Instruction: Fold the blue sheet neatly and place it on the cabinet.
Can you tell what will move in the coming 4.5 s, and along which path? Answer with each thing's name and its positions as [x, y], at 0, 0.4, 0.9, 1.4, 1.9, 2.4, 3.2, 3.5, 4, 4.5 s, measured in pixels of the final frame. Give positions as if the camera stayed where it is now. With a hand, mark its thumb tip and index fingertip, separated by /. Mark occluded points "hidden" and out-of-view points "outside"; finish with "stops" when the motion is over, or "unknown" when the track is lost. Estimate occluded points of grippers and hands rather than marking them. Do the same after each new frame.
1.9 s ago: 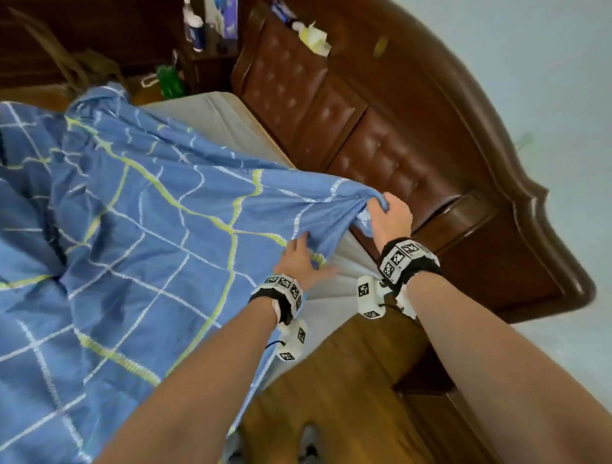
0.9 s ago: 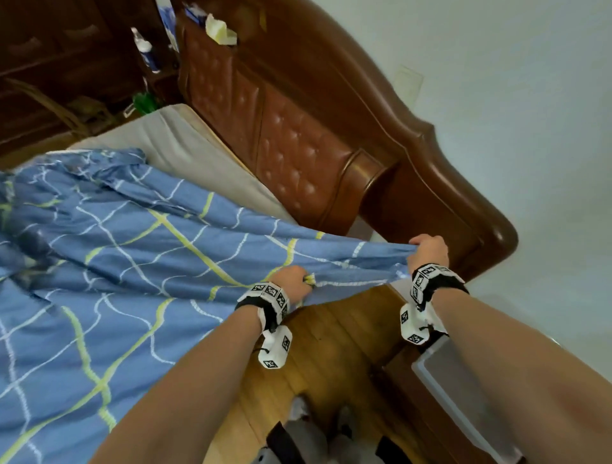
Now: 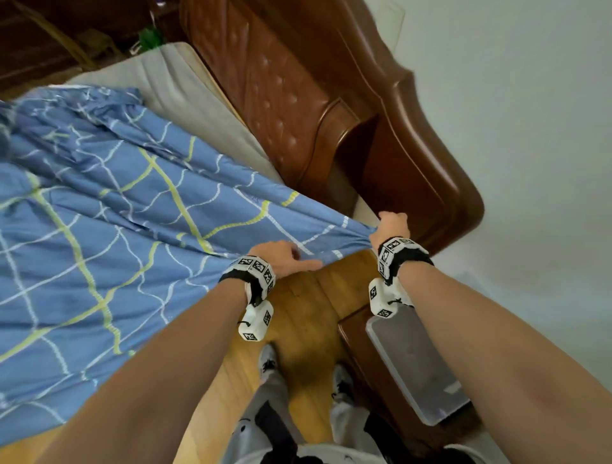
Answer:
blue checked sheet: [105, 234] [114, 251] [37, 217] [37, 217] [37, 217] [37, 217] [37, 217] [37, 217] outside outside
left hand: [319, 262]/[296, 259] [324, 290]/[319, 286] [253, 310]/[256, 297] outside outside outside outside outside outside outside
right hand: [377, 234]/[381, 222] [406, 233]/[405, 227] [345, 247]/[349, 240] [42, 357]/[50, 338] outside outside outside outside outside outside

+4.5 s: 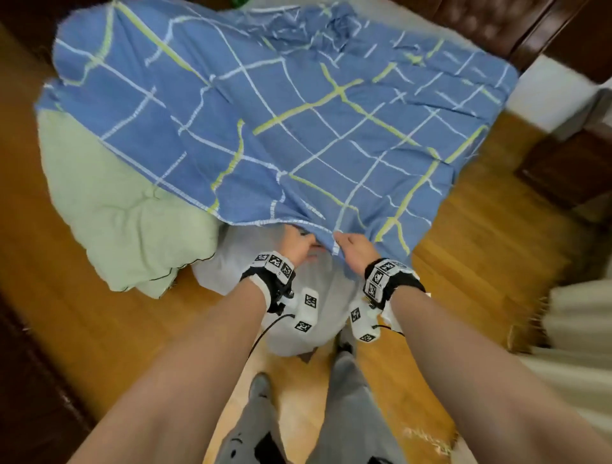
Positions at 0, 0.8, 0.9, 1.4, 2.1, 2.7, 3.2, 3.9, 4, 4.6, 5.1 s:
blue checked sheet: [311, 115] [369, 189] [389, 210] [317, 168] [241, 179] [272, 239] [352, 263] [348, 253] [342, 246] [341, 249] [347, 362]
left hand: [319, 238]/[324, 230] [279, 303]/[281, 330] [269, 301]/[272, 329] [246, 258]/[252, 256] [376, 337]/[382, 339] [360, 438]/[351, 430] [395, 437]/[389, 458] [440, 460]/[462, 418] outside/[466, 441] outside outside
right hand: [337, 235]/[335, 252] [365, 300]/[366, 307] [349, 335]/[354, 315] [321, 280]/[317, 293] [362, 380]/[382, 372] [406, 416]/[416, 418] [421, 421]/[431, 395] outside outside outside outside

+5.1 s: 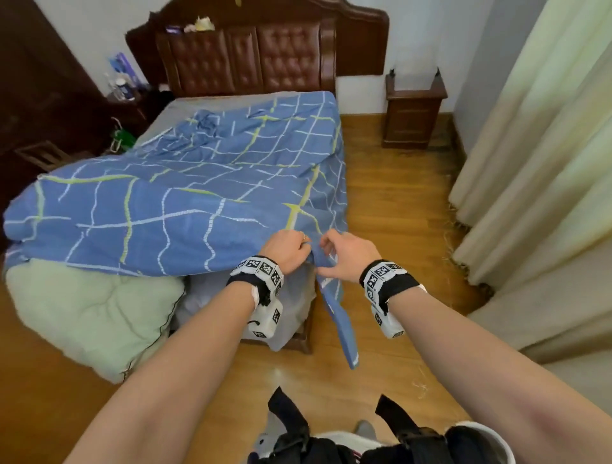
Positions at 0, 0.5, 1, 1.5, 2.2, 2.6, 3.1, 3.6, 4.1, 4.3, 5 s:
blue checked sheet: [206, 187] [173, 190] [155, 189] [156, 193] [165, 197] [168, 185] [167, 197] [145, 200] [99, 193] [95, 193] [91, 188]
left hand: [304, 245]/[300, 255] [294, 235]/[290, 236] [252, 263]/[258, 264] [217, 234]/[218, 229] [277, 252]/[278, 252] [272, 244]/[275, 245] [239, 261]/[240, 261] [221, 264]/[216, 268] [172, 255]/[179, 252] [150, 252]/[161, 251] [130, 238]/[136, 239]
right hand: [315, 267]/[323, 248] [309, 253]/[311, 245] [343, 272]/[334, 266] [354, 286]/[345, 284] [353, 282]/[341, 280] [355, 276]/[345, 275] [349, 290]/[343, 289] [222, 277]/[229, 270] [214, 248]/[224, 249] [250, 268]/[256, 272] [155, 265]/[162, 255]

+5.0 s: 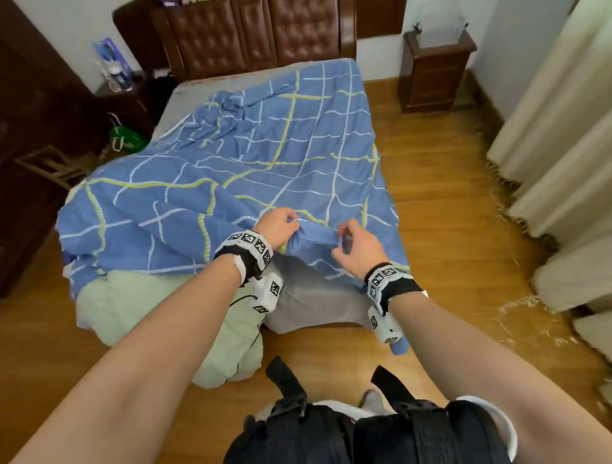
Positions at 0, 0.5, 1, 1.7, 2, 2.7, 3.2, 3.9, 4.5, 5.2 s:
blue checked sheet: [249, 172] [181, 170] [168, 177] [161, 190] [152, 183] [130, 176] [117, 196] [67, 197] [36, 208] [64, 251]
left hand: [294, 225]/[297, 226] [265, 237]/[271, 219] [269, 253]/[270, 248] [259, 271]/[256, 264] [262, 276]/[261, 243] [205, 235]/[214, 238] [131, 256]/[151, 246] [85, 254]/[109, 234] [67, 276]/[94, 266] [112, 346]/[125, 320]
right hand: [336, 250]/[340, 238] [314, 233]/[317, 233] [316, 263]/[306, 259] [306, 272]/[304, 275] [283, 262]/[275, 265] [269, 271]/[268, 275] [273, 314]/[285, 315] [105, 261]/[127, 261] [100, 302]/[103, 302] [116, 369]/[128, 376]

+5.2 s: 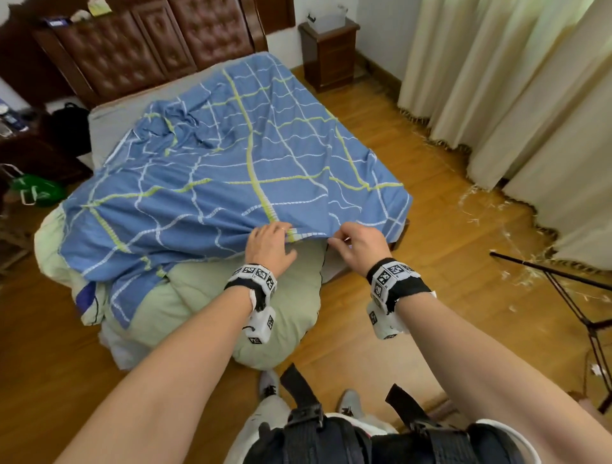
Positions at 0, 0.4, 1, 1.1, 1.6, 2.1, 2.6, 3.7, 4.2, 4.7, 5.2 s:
blue checked sheet: [234, 172] [205, 174] [128, 176] [111, 174] [91, 186] [109, 183] [180, 188] [35, 241] [56, 242] outside [291, 179]
left hand: [294, 249]/[291, 228] [247, 216]/[252, 217] [180, 205]/[193, 202] [179, 204]/[188, 201] [181, 250]/[180, 234] [181, 212]/[189, 207] [149, 268]/[140, 254] outside outside outside outside
right hand: [331, 240]/[340, 243] [333, 211]/[342, 217] [254, 238]/[257, 210] [218, 247]/[221, 211] [196, 215]/[201, 214] [230, 212]/[240, 216] [152, 282]/[152, 272] [8, 332]/[4, 326] [103, 320]/[103, 314] outside outside

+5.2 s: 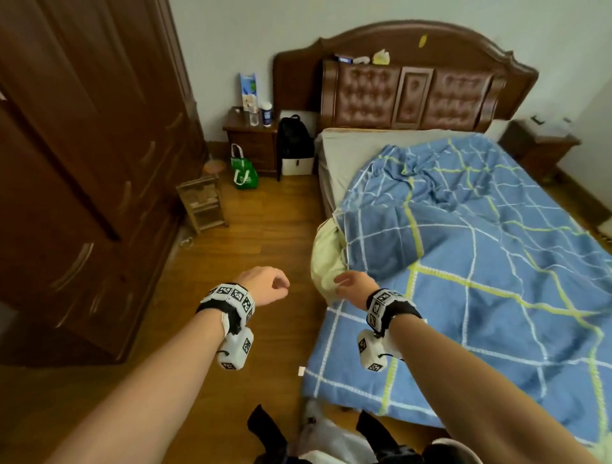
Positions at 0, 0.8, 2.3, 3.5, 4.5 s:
blue checked sheet: [473, 268] [473, 268] [473, 268] [421, 75] [381, 54]
left hand: [289, 289]/[289, 285] [282, 136]/[284, 137] [370, 126]/[373, 129] [390, 69]/[390, 74] [358, 60]/[364, 62]
right hand: [337, 291]/[334, 284] [325, 157]/[328, 157] [382, 140]/[394, 145] [386, 81]/[389, 85] [364, 57]/[361, 59]

